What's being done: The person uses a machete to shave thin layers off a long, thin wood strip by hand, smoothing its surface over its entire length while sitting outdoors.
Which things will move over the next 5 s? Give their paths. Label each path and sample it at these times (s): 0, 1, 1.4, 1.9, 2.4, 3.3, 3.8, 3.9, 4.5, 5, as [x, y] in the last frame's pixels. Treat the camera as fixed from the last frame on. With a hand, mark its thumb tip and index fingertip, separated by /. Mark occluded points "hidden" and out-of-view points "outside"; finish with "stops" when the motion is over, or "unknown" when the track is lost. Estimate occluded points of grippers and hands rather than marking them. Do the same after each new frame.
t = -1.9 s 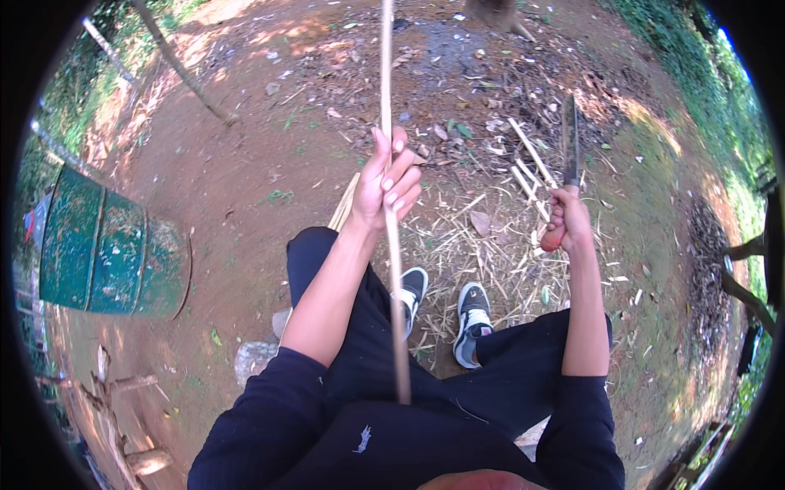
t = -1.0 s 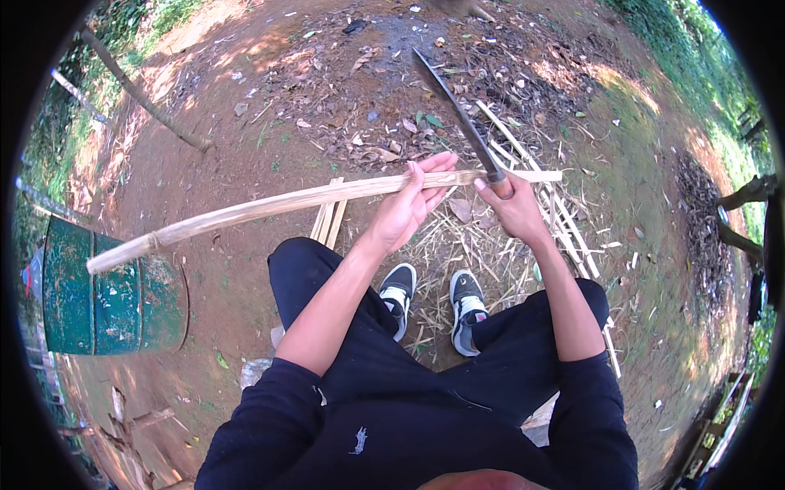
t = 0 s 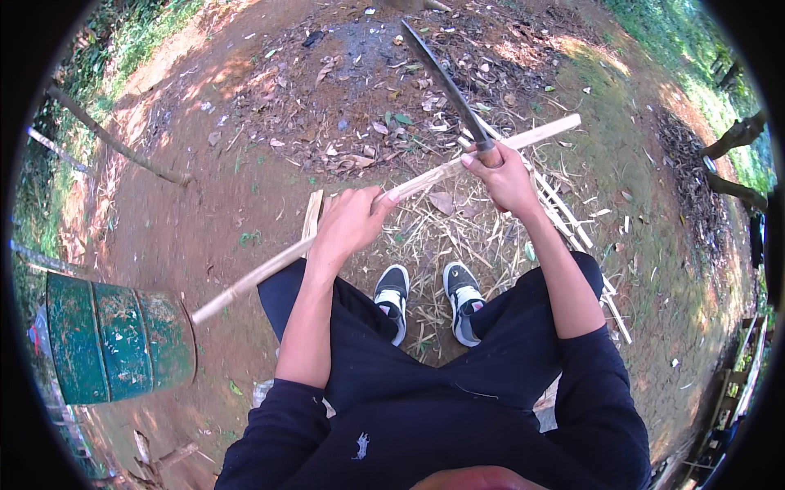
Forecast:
machete with reddish handle: [462, 110] [407, 169] [443, 139] [408, 167] [467, 114] [576, 162] [469, 104] [428, 142] [423, 165] [430, 154]
long pale wood strip: [392, 196] [387, 196] [380, 191] [387, 202] [382, 201] [355, 201] [368, 204] [382, 207] [395, 217] [394, 216]
left hand: [394, 197]/[375, 211] [393, 176]/[405, 197] [388, 174]/[400, 190] [390, 187]/[400, 205] [391, 200]/[400, 211] [360, 199]/[359, 220] [378, 190]/[376, 205] [392, 193]/[388, 208] [408, 201]/[401, 207] [405, 206]/[401, 207]
right hand: [465, 160]/[474, 158] [470, 170]/[474, 169] [509, 158]/[509, 153] [482, 168]/[485, 170] [520, 144]/[522, 150] [558, 149]/[562, 154] [494, 161]/[503, 165] [488, 170]/[499, 171] stops

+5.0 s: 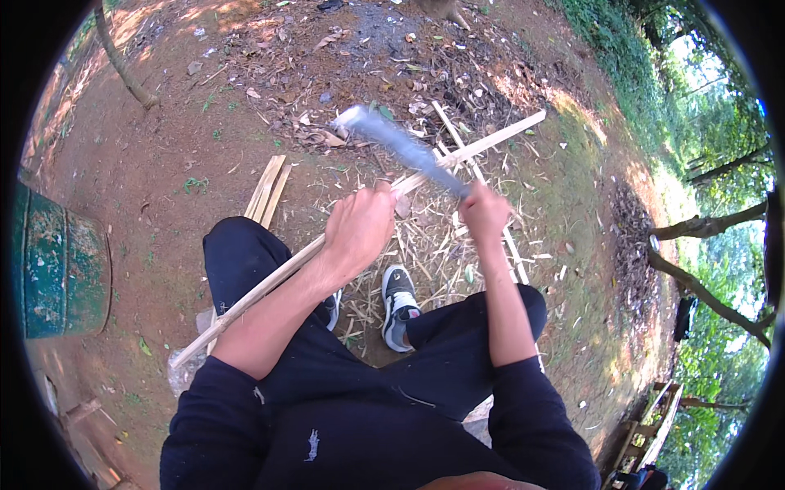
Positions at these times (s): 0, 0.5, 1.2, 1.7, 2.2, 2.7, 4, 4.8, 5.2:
machete with reddish handle: [417, 157] [433, 150] [405, 163] [451, 149] [480, 141] [506, 148] [557, 186] [546, 178] [531, 205]
long pale wood strip: [372, 207] [363, 207] [362, 202] [347, 191] [332, 181] [326, 183] [331, 168] [332, 172] [344, 172]
left hand: [387, 200]/[381, 199] [393, 196]/[386, 198] [379, 191]/[371, 196] [369, 181]/[360, 187] [356, 180]/[348, 187] [351, 183]/[344, 185] [354, 155]/[345, 166] [316, 166]/[302, 193] [354, 166]/[342, 179]
right hand: [468, 192]/[472, 195] [474, 188]/[479, 193] [460, 193]/[465, 198] [486, 192]/[491, 193] [499, 189]/[502, 193] [514, 191]/[517, 197] [528, 196]/[528, 203] [528, 204]/[529, 211] [511, 202]/[520, 212]

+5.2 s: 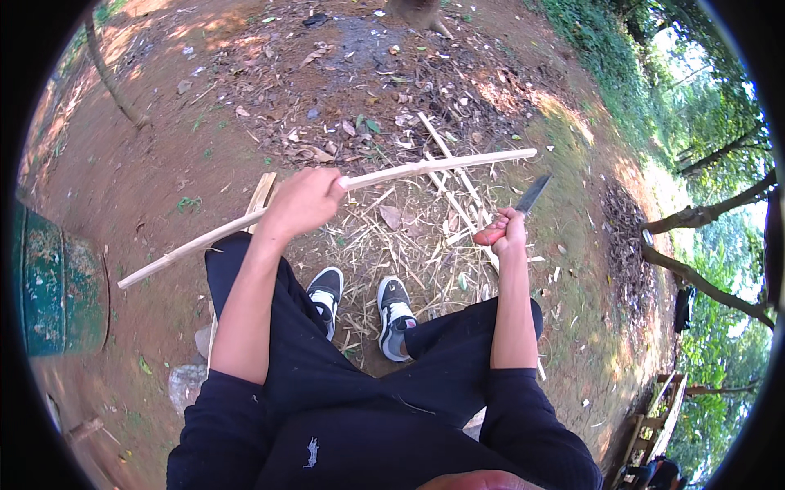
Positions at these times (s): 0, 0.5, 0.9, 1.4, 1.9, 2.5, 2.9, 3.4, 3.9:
machete with reddish handle: [520, 209] [379, 176] [366, 183] [425, 161] [461, 148] [470, 175] [474, 164] [485, 144] [403, 178]
long pale wood strip: [334, 187] [339, 205] [340, 213] [356, 210] [353, 210] [355, 203] [379, 216] [422, 221] [410, 185]
left hand: [343, 181]/[332, 194] [374, 203]/[369, 199] [377, 206]/[378, 198] [385, 199]/[378, 199] [373, 204]/[370, 203] [366, 189]/[371, 189] [378, 207]/[364, 208] [392, 242]/[386, 277] [392, 194]/[391, 225]
right hand: [500, 207]/[509, 217] [418, 219]/[421, 220] [406, 225]/[410, 215] [458, 203]/[466, 202] [484, 195]/[485, 195] [450, 181]/[432, 186] [442, 170]/[438, 179] [467, 171]/[468, 197] [441, 211]/[462, 207]

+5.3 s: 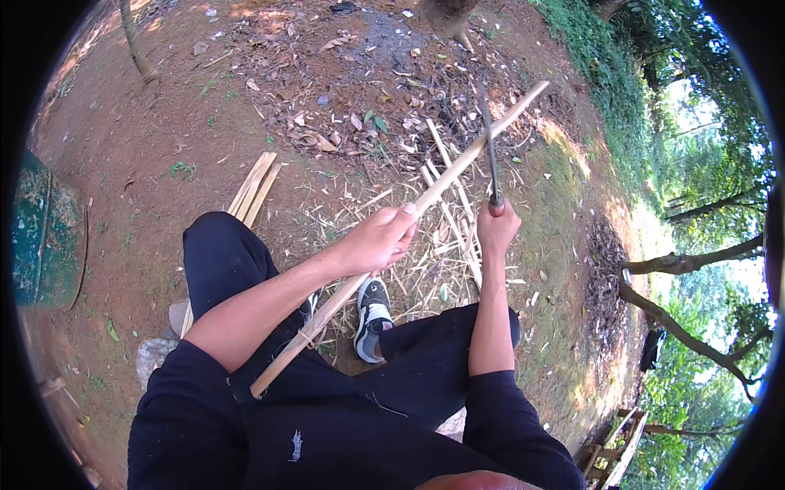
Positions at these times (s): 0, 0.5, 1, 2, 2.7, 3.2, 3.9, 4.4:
machete with reddish handle: [491, 149] [468, 159] [401, 214] [514, 177] [440, 160] [380, 203] [431, 170] [420, 181]
long pale wood strip: [411, 214] [413, 217] [415, 214] [407, 218] [400, 217] [415, 203] [399, 200] [402, 217]
left hand: [413, 210]/[405, 239] [411, 213]/[402, 241] [416, 224]/[407, 244] [416, 223]/[412, 227] [397, 227]/[389, 223] [406, 219]/[405, 217] [407, 209]/[400, 196] [415, 225]/[410, 206]
right hand: [485, 202]/[488, 211] [478, 205]/[481, 211] [453, 221]/[457, 224] [495, 213]/[493, 223] [465, 210]/[467, 215] [431, 230]/[439, 233] [458, 219]/[462, 219] [468, 214]/[472, 211]

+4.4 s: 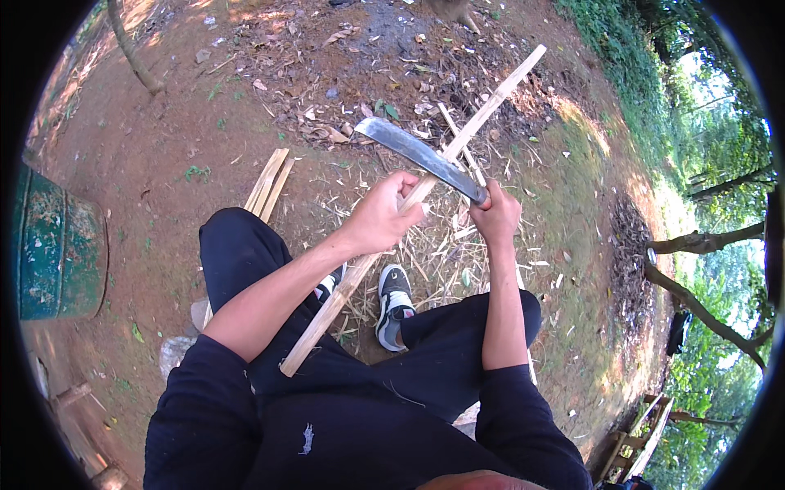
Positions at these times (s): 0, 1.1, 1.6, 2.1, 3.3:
machete with reddish handle: [432, 163] [402, 177] [398, 180] [453, 147] [483, 147]
long pale wood strip: [412, 200] [414, 209] [408, 216] [415, 219] [419, 220]
left hand: [425, 207]/[420, 189] [428, 217]/[422, 199] [430, 226]/[420, 209] [430, 235]/[422, 215] [421, 239]/[422, 218]
right hand: [483, 194]/[487, 191] [464, 202]/[468, 205] [462, 200]/[468, 205] [485, 200]/[487, 205] [508, 197]/[511, 200]

